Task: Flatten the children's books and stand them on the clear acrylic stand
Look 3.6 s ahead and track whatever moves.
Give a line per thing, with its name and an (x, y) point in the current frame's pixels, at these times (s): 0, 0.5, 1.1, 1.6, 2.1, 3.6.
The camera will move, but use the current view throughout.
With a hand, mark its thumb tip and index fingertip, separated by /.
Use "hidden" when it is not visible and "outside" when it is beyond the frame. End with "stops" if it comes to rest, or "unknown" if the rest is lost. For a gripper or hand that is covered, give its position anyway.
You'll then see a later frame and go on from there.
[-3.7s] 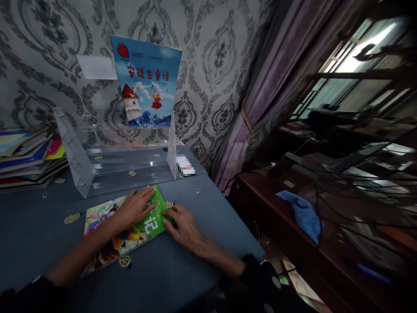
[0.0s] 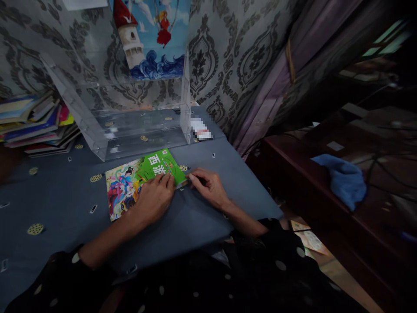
green Journey to the West book: (145, 181) (148, 180) (147, 183) (148, 187) (147, 185) (144, 193)
left hand: (172, 185)/(173, 179) (139, 193)/(136, 178) (142, 223)/(134, 201) (136, 230)/(138, 211) (136, 230)/(141, 221) (132, 160)/(138, 169)
right hand: (189, 175)/(189, 185) (184, 181)/(184, 189) (185, 171)/(185, 177) (163, 197)/(164, 200) (145, 226)/(143, 223) (167, 197)/(165, 200)

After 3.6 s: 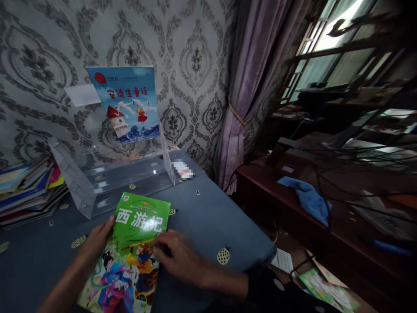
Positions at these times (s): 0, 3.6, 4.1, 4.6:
green Journey to the West book: (130, 250) (135, 199) (136, 200) (140, 199)
right hand: (155, 250)/(153, 255) (156, 171)/(151, 181) (157, 171)/(150, 180) (163, 187)/(161, 190)

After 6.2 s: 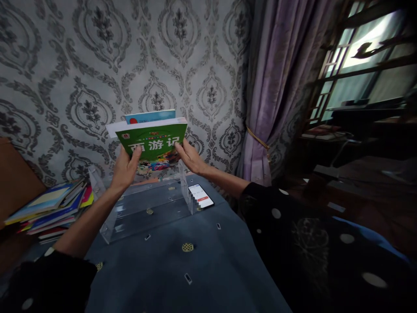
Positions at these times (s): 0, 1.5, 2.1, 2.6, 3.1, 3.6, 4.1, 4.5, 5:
green Journey to the West book: (153, 151) (159, 158) stops
right hand: (175, 143)/(171, 141) (174, 146)/(172, 141) (174, 145)/(171, 142) (174, 145)/(170, 143) (174, 145)/(171, 143) (177, 151)/(173, 148) (170, 198)/(165, 189) (159, 240)/(153, 235) (161, 242)/(155, 242)

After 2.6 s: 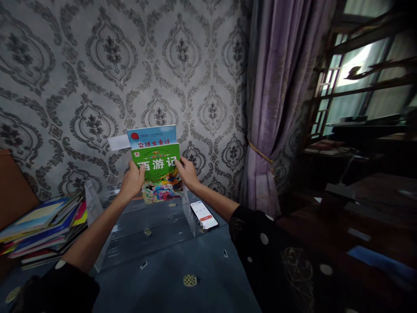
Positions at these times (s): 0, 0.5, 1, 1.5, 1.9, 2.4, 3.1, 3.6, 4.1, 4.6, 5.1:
blue book with cream panel and barcode: (34, 218) (34, 218) (34, 218) (34, 218) (34, 218) (34, 218) (34, 218) (31, 216) (25, 226) (18, 309) (21, 311)
right hand: (175, 159)/(171, 157) (176, 159)/(172, 157) (178, 166)/(174, 162) (170, 219)/(165, 208) (156, 270)/(150, 262) (158, 272)/(151, 271) (156, 271)/(150, 274) (156, 272)/(150, 276) (154, 273)/(149, 279) (154, 274)/(148, 280) (153, 276)/(148, 282)

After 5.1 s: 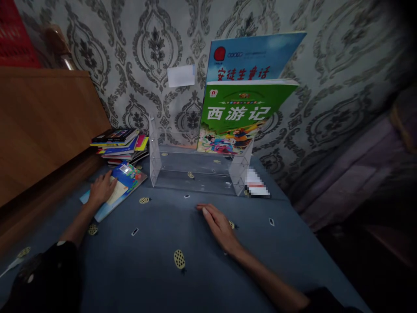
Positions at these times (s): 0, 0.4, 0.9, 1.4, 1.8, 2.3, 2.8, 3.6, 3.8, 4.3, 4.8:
blue book with cream panel and barcode: (115, 189) (114, 201) (118, 221) (124, 226) (128, 223) (176, 226) (199, 213) (208, 217) stops
left hand: (116, 178)/(111, 171) (115, 187)/(115, 182) (122, 202)/(124, 193) (120, 213)/(121, 204) (116, 223)/(121, 207) (158, 220)/(162, 208) (186, 202)/(188, 194) (228, 245)/(230, 221) stops
right hand: (203, 208)/(194, 210) (202, 208)/(192, 210) (203, 208)/(192, 210) (203, 208)/(193, 211) (202, 209)/(194, 212) (215, 217)/(205, 217) (236, 204)/(227, 210) (244, 222)/(232, 222) (249, 225)/(237, 221) (251, 237)/(239, 230) (251, 237)/(239, 230)

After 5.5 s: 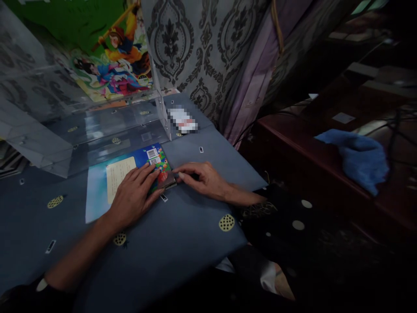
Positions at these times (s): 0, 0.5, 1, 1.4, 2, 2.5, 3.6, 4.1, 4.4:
left hand: (164, 190)/(163, 171) (163, 190)/(163, 171) (164, 189)/(163, 171) (163, 188)/(162, 170) (162, 187)/(162, 171) (161, 186)/(162, 171) (165, 190)/(167, 172) (158, 185)/(162, 170) (120, 178)/(123, 166)
right hand: (179, 174)/(170, 173) (178, 174)/(170, 173) (179, 171)/(170, 170) (180, 170)/(170, 167) (179, 172)/(169, 168) (179, 172)/(168, 165) (177, 184)/(170, 184) (178, 189)/(174, 192) (177, 187)/(174, 192)

